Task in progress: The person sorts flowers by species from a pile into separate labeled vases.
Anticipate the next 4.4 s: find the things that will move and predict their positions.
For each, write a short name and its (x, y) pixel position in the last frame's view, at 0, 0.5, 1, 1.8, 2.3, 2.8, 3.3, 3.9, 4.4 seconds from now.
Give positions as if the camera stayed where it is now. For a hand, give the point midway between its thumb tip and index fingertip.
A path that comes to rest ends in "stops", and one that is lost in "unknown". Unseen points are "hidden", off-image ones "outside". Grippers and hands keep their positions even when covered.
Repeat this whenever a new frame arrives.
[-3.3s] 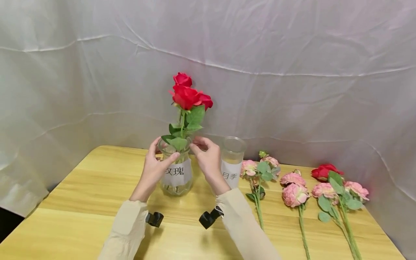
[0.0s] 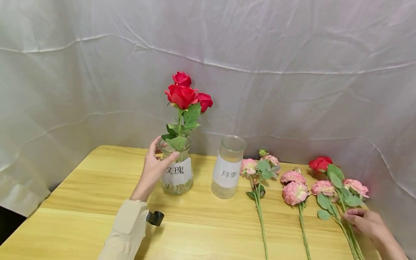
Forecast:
red rose with long stem: hidden hidden hidden (324, 150) (298, 145) (301, 140) (303, 131) (291, 106) (262, 95)

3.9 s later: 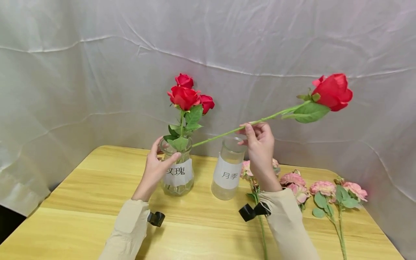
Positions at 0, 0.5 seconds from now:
red rose with long stem: (292, 109) (264, 98)
right hand: (248, 125) (230, 118)

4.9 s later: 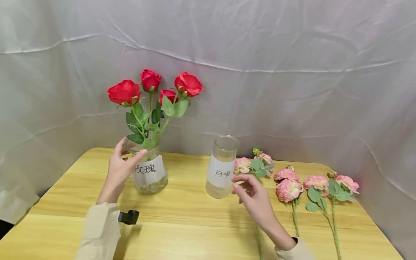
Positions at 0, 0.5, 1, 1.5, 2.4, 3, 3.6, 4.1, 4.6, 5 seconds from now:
wide glass vase labeled 玫瑰: (148, 168) (138, 169) stops
pink flower sprig with bud: (254, 172) (254, 172) (254, 172) (254, 172) (252, 182) (251, 182) (256, 175) (264, 161) (283, 137) (282, 132)
left hand: (135, 143) (119, 142) (136, 155) (214, 173) (221, 168) stops
right hand: (234, 182) (273, 182) (265, 191) (263, 195) (253, 209) (254, 210) (257, 203) (261, 190) (268, 162) (266, 156)

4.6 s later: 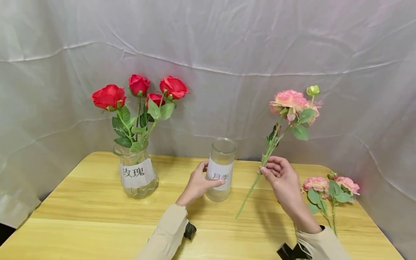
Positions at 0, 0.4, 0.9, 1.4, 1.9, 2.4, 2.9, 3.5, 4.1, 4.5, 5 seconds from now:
pink flower sprig with bud: (278, 137) (278, 133) (283, 133) (309, 118) (303, 107) (279, 108) (259, 108) (239, 124) (235, 129) stops
right hand: (266, 163) (264, 157) (263, 154) (276, 130) (268, 126) (251, 130) (238, 136) (234, 142) (245, 156) (256, 163) (282, 174)

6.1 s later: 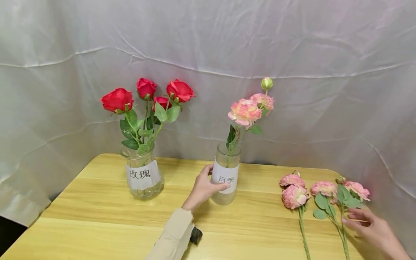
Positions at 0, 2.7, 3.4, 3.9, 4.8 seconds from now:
pink flower sprig with bud: (338, 205) hidden (353, 182) (339, 177) (320, 151)

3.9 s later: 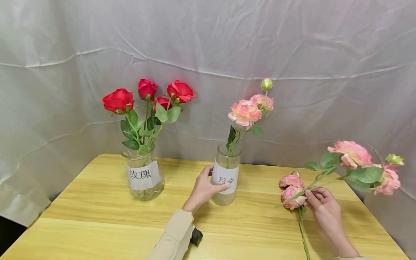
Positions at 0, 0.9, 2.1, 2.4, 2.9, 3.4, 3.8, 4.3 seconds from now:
pink flower sprig with bud: (338, 176) (320, 150) (309, 113) (296, 115) (284, 120) (279, 130) (267, 127) (267, 140)
right hand: (308, 190) (291, 171) (274, 132) (262, 134) (252, 141) (246, 148) (245, 149) (239, 151)

